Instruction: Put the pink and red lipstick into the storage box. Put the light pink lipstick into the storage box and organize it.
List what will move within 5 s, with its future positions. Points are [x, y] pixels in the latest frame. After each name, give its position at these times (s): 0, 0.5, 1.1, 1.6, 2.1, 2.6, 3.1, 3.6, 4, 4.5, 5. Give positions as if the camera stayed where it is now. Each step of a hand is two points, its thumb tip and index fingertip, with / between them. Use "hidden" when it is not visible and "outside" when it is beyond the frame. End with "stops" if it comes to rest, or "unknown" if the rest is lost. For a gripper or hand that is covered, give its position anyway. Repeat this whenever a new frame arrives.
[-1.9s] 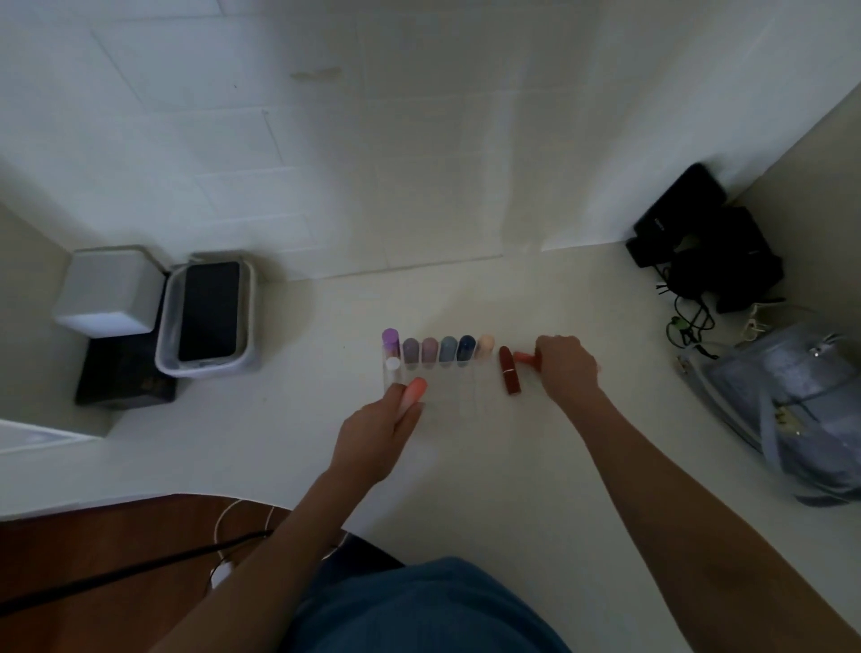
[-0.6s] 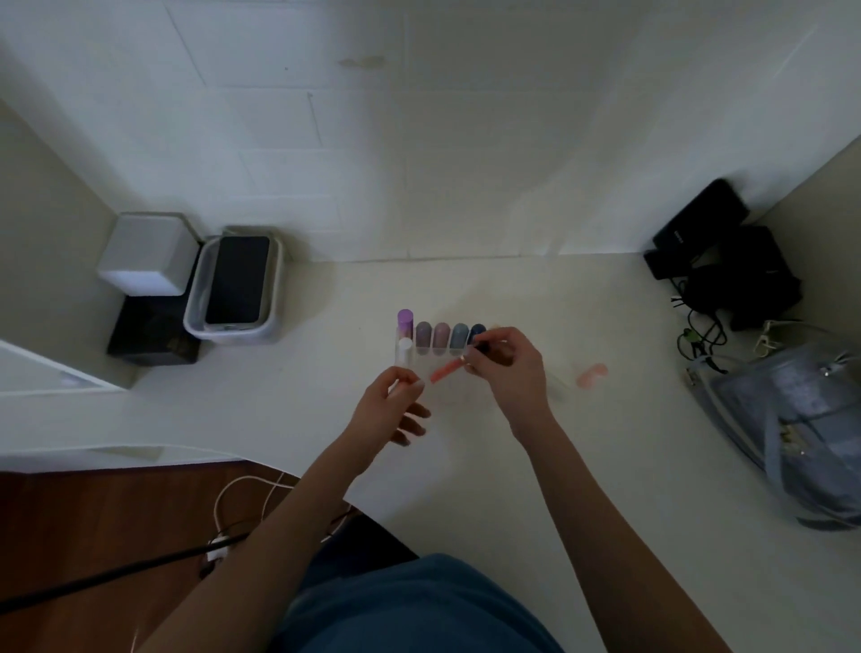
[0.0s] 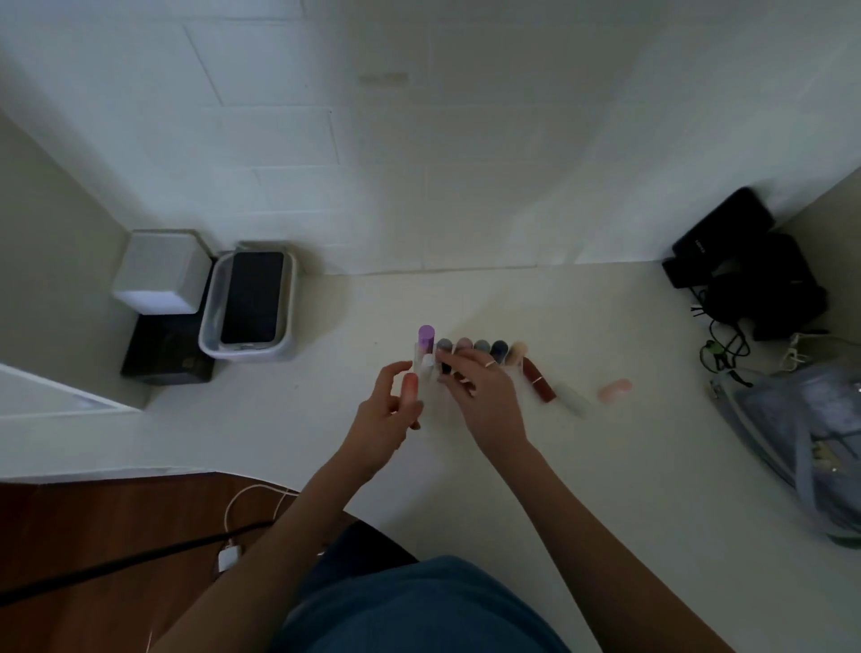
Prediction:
pink lipstick with coral end: [409, 390] [444, 413] [414, 403] [424, 402] [426, 403] [435, 405] [459, 407] [486, 400] [477, 374] stops
dark red lipstick: [537, 380] [537, 380] [522, 379] [510, 379] [463, 372] stops
off-white lipstick tube: [572, 400] [572, 400] [572, 400] [572, 400] [572, 400] [572, 400] [572, 400] [572, 400] [572, 400] [572, 400] [536, 436]
left hand: [419, 388]/[416, 367] [460, 415]/[446, 418] [432, 405]/[403, 406] [430, 396]/[429, 388] [432, 396]/[430, 386] [444, 396]/[443, 395] [466, 402]/[471, 395] [465, 404]/[460, 393] [458, 413]/[460, 408] [466, 428]/[469, 419] [479, 433]/[485, 424]
right hand: [447, 375]/[440, 354] [518, 396]/[512, 387] [533, 377]/[528, 367] [497, 383]/[503, 368] [464, 376]/[459, 377] [462, 376]/[458, 358] [460, 387]/[458, 381] [489, 403]/[501, 391] [487, 376]/[483, 378] [532, 447]/[540, 423] [522, 461]/[529, 458]

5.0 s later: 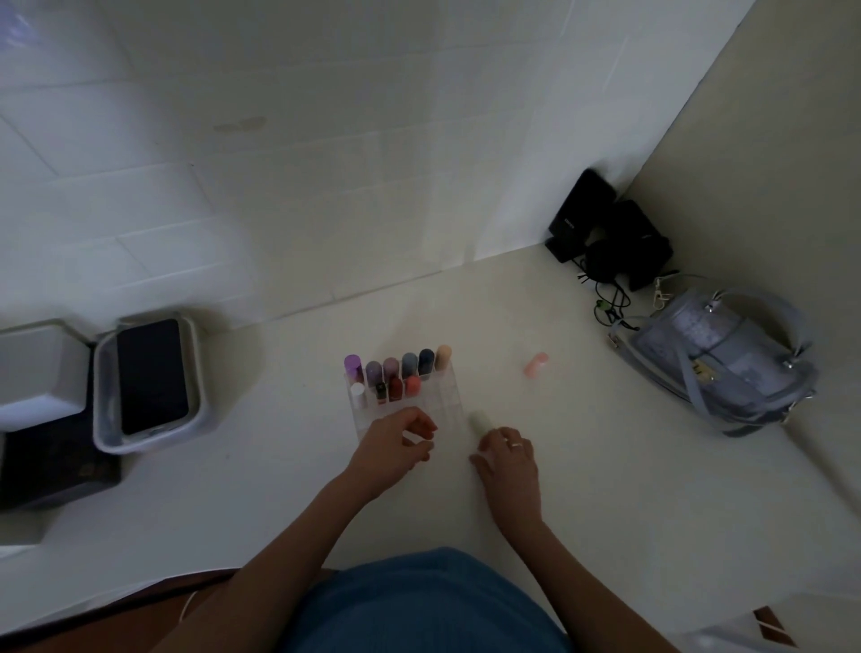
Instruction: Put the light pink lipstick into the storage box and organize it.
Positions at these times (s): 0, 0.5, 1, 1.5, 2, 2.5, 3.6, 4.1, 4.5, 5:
off-white lipstick tube: [480, 427] [470, 430] [448, 403] [428, 384] stops
light pink lipstick: [535, 364] [535, 364] [535, 364] [535, 364] [535, 364] [511, 377] [443, 374] [427, 385] stops
left hand: [430, 441]/[433, 431] [451, 422]/[455, 401] [438, 421]/[431, 403] [426, 420]/[420, 406] [427, 429]/[426, 419] [438, 420]/[440, 414] [395, 427]/[404, 422] [358, 420]/[357, 413] [398, 457]/[345, 382] [400, 450]/[364, 389]
right hand: [476, 455]/[482, 450] [470, 445]/[475, 432] [451, 402]/[462, 386] [433, 383]/[426, 372] [535, 366]/[549, 334] [522, 370]/[517, 365] [450, 371]/[451, 367] [439, 380]/[457, 364] [436, 381]/[448, 351] [442, 360]/[453, 346]

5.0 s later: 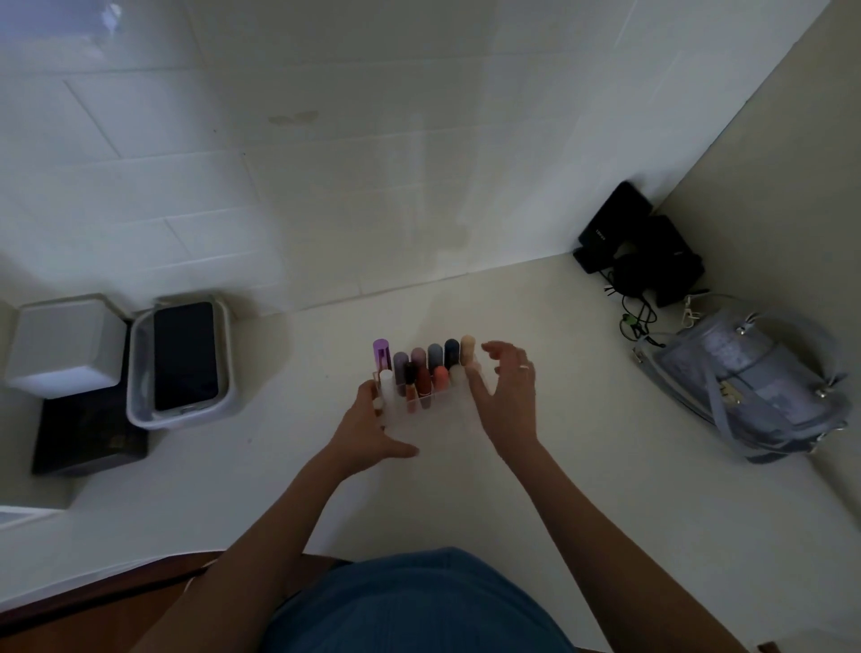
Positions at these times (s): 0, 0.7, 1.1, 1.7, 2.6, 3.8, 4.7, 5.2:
clear plastic lipstick organizer: [428, 396] [427, 408] [428, 412] stops
navy blue lipstick: [452, 351] [452, 351] [452, 351] [452, 351] [452, 351] [453, 379] [444, 372] [444, 372]
gray-blue lipstick: [435, 355] [435, 355] [435, 355] [435, 355] [435, 355] [435, 355] [436, 378] [424, 376]
left hand: [420, 449]/[387, 384] [414, 455]/[383, 382] [415, 459]/[380, 383] [406, 461]/[380, 379] stops
right hand: [469, 362]/[479, 349] [408, 375]/[397, 373] [404, 354]/[389, 334] [458, 323]/[446, 309] [482, 365]/[464, 364] [464, 369]/[457, 367] [440, 374]/[444, 369] [445, 374]/[433, 364]

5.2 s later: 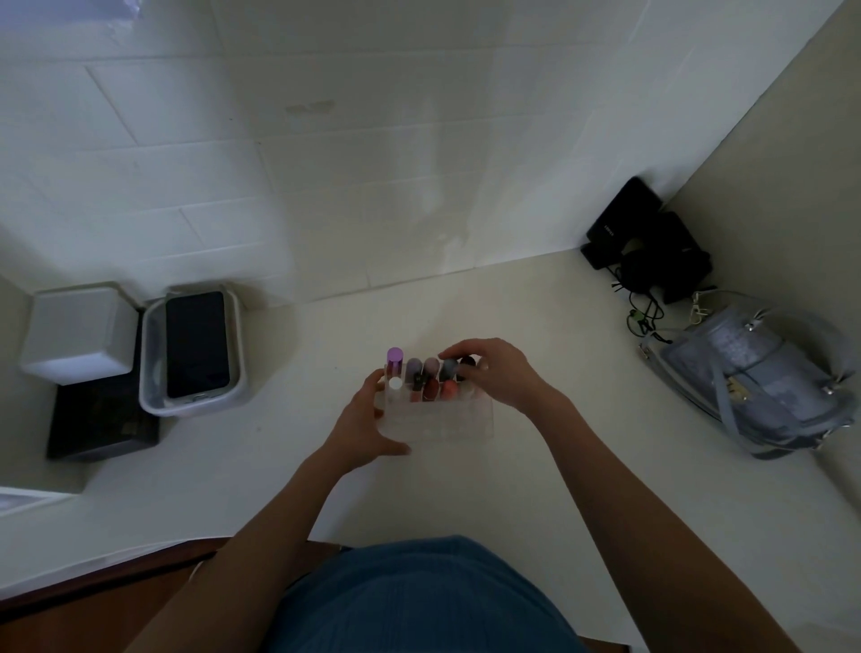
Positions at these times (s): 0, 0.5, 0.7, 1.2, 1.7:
clear plastic lipstick organizer: [437, 407] [439, 407] [438, 407] [421, 390] [329, 328]
left hand: [415, 450]/[392, 371] [416, 452]/[386, 369] [416, 453]/[386, 370] [401, 435]/[369, 355] [313, 374]/[272, 299]
right hand: [453, 366]/[442, 356] [449, 356]/[439, 357] [470, 345]/[455, 330] [468, 363]/[449, 370] [378, 324]/[361, 311]

